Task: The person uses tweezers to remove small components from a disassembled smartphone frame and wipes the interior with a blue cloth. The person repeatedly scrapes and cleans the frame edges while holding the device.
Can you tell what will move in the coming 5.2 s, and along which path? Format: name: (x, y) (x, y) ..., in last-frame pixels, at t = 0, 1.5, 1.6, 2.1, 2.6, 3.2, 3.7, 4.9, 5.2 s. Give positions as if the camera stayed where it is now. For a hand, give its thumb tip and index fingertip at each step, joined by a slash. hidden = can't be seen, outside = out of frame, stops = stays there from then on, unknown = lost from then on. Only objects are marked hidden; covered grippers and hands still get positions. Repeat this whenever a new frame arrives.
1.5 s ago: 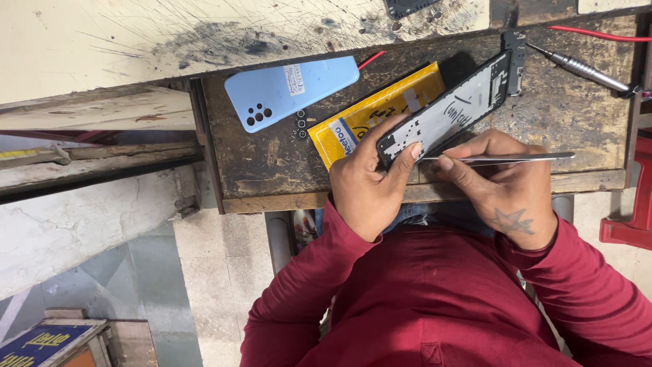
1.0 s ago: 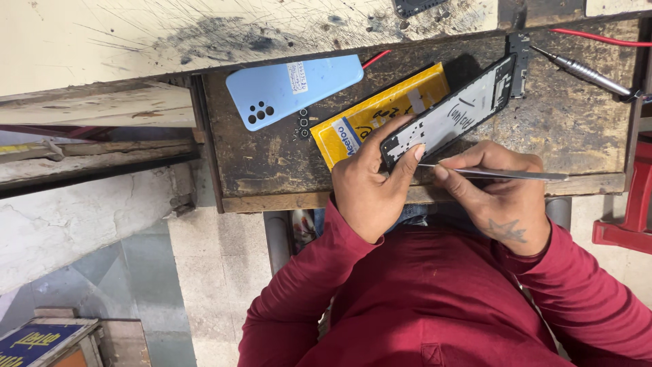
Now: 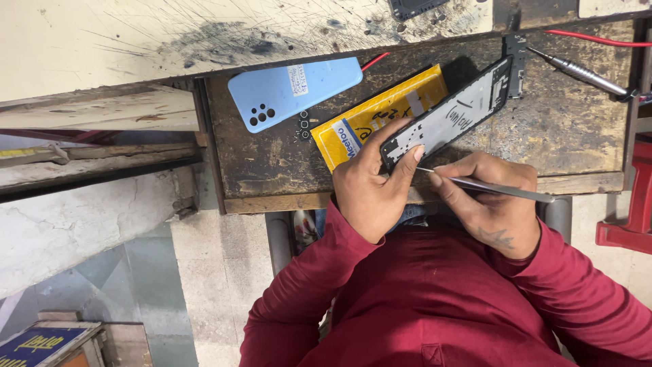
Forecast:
metal tweezers: (486, 186) (486, 188) (488, 187) (490, 184) (494, 182) (508, 173) (516, 170) (509, 172) (526, 161)
right hand: (438, 178)/(445, 176) (435, 179)/(445, 175) (437, 175)/(448, 174) (439, 172)/(450, 169) (442, 169)/(454, 167) (457, 156)/(468, 156) (463, 153)/(476, 152) (457, 160)/(467, 157) (472, 147)/(483, 145)

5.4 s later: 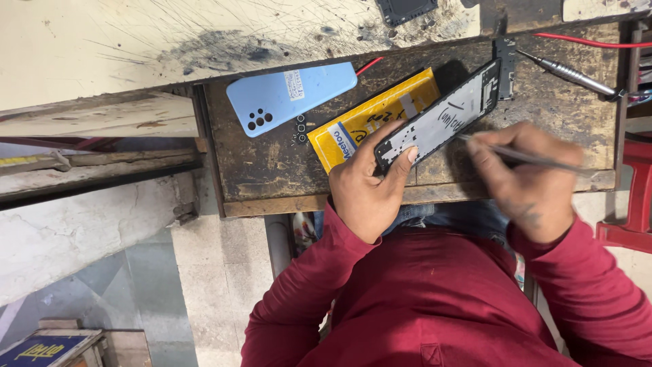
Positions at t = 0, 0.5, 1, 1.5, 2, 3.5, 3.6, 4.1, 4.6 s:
black phone frame with silver plate: (440, 116) (440, 117) (439, 118) (436, 119) (439, 118) (435, 113) (440, 118) (454, 167) (463, 152)
metal tweezers: (525, 156) (544, 138) (562, 115) (565, 109) (545, 118) (552, 112) (556, 114) (600, 139) (600, 139)
left hand: (416, 151)/(398, 123) (415, 151)/(397, 122) (415, 150)/(397, 122) (413, 149)/(395, 123) (414, 150)/(397, 122) (399, 148)/(381, 109) (402, 150)/(384, 109) (438, 181)/(438, 91) (441, 144)/(426, 111)
right hand: (474, 143)/(486, 141) (484, 131)/(493, 133) (496, 121)/(505, 117) (499, 115)/(504, 112) (482, 127)/(487, 126) (527, 138)/(561, 137) (524, 137)/(548, 120) (460, 182)/(476, 166) (466, 154)/(477, 140)

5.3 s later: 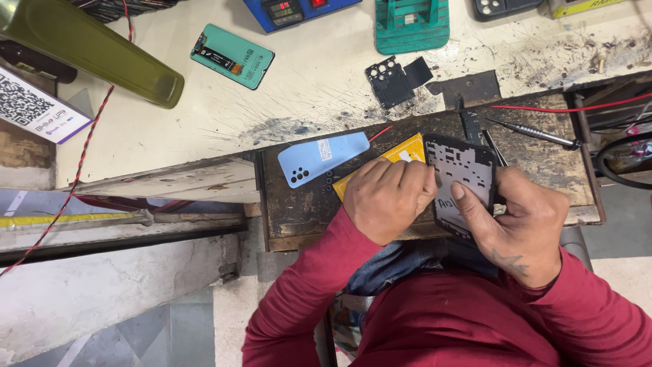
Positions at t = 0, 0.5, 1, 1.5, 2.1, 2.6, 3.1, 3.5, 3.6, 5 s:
black phone frame with silver plate: (461, 188) (457, 194) (449, 201) (447, 205) (441, 215) (443, 218) (438, 222) (406, 205) (408, 200) (420, 183)
left hand: (431, 169)/(410, 185) (413, 196)/(412, 202) (422, 178)/(406, 177) (418, 183)/(398, 196) (396, 200)/(385, 209) (406, 188)/(395, 177) (430, 213)/(444, 178) (381, 190)/(423, 161) (374, 190)/(425, 159) (381, 146)/(446, 149)
right hand: (459, 186)/(489, 198) (455, 191)/(457, 175) (450, 197)/(471, 204) (446, 203)/(469, 207) (441, 214)/(456, 215) (444, 218)/(460, 220) (441, 223)/(437, 209) (429, 218)/(427, 219) (428, 213)/(426, 218) outside

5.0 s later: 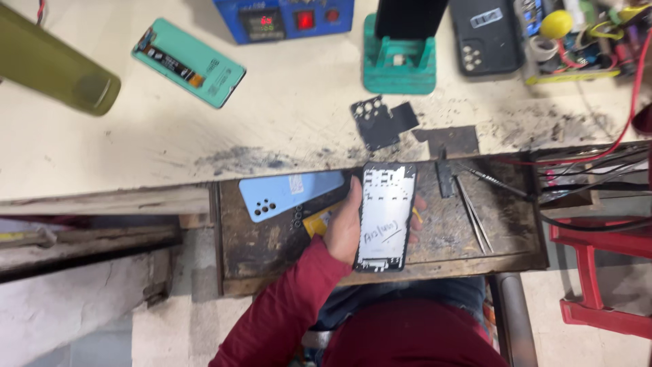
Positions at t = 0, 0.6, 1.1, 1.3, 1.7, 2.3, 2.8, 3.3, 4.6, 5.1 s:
black phone frame with silver plate: (385, 216) (395, 213) (393, 214) (395, 214) (391, 212) (390, 217) (390, 219) (382, 207) (358, 195) (343, 207)
blue and yellow toothbrush: hidden (465, 171) (455, 172) (449, 202) (456, 167) (458, 173) (463, 176) (459, 225) (444, 264) (463, 242)
left hand: (349, 176)/(411, 183) (350, 171)/(423, 182) (347, 170)/(418, 181) (346, 172)/(418, 183) (342, 172)/(413, 178) (358, 176)/(419, 180) (371, 188)/(416, 185) (361, 184)/(406, 176) (314, 193)/(361, 153) (299, 224)/(333, 165)
right hand: (562, 42)/(553, 8) (456, 180)/(421, 171) (452, 188)/(432, 187) (455, 190)/(426, 190) (455, 180)/(426, 173) (457, 186)/(438, 174) (460, 187)/(441, 173) (463, 231)/(437, 227) (448, 273)/(424, 255) (443, 255)/(428, 243)

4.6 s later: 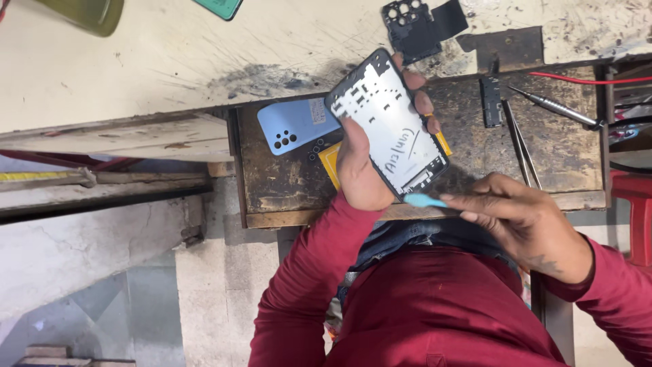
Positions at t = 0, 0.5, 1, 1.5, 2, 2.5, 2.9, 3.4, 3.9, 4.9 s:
black phone frame with silver plate: (387, 124) (369, 135) (369, 138) (386, 141) (405, 147) (389, 145) (414, 158) (408, 161) (377, 153) (427, 173)
blue and yellow toothbrush: (479, 207) (509, 181) (480, 215) (467, 214) (459, 209) (453, 212) (456, 175) (477, 156) (619, 27) outside
left hand: (337, 121)/(392, 76) (320, 152)/(359, 88) (319, 157)/(355, 90) (315, 173)/(383, 97) (330, 168)/(403, 101) (328, 168)/(398, 96) (365, 169)/(433, 123) (375, 159)/(430, 116) (323, 125)/(399, 95) (387, 149)/(403, 143)
right hand: (482, 217)/(456, 197) (479, 197)/(463, 182) (468, 215)/(454, 195) (455, 224)/(441, 202) (447, 218)/(435, 196) (434, 212)/(422, 188) (441, 171)/(428, 150) (453, 144)/(446, 120) (599, 44)/(581, 13) (464, 182)/(447, 174)

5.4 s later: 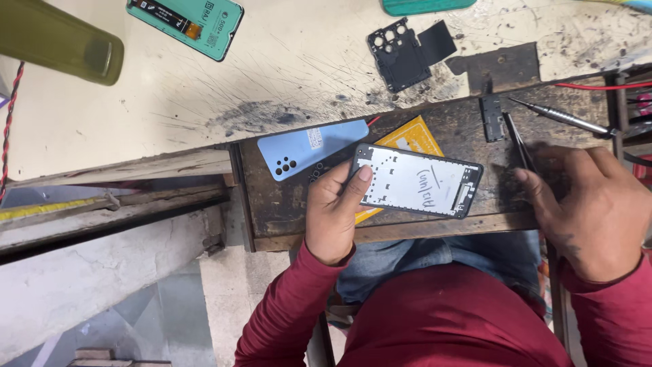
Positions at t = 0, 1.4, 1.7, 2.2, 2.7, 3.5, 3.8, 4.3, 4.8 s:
black phone frame with silver plate: (416, 181) (411, 198) (359, 196) (405, 189) (415, 195) (421, 196) stops
metal tweezers: (524, 153) (547, 166) (473, 183) (529, 198) (486, 190) (463, 187) (460, 185) (468, 183) (469, 185)
flat yellow package: (392, 155) (392, 155) (405, 158) (423, 158) stops
left hand: (367, 171)/(384, 164) (368, 193)/(357, 162) (320, 199)/(306, 175) (371, 186)/(364, 163) (390, 188)/(373, 163) (399, 189)/(383, 165) (399, 189)/(383, 167) (396, 191)/(384, 167) (398, 191)/(386, 172)
right hand: (522, 174)/(547, 158) (545, 178)/(531, 166) (460, 202)/(463, 179) (520, 199)/(511, 172) (468, 193)/(474, 179) (442, 188)/(457, 187) (439, 186)/(456, 186) (444, 182)/(461, 186) (448, 182)/(458, 187)

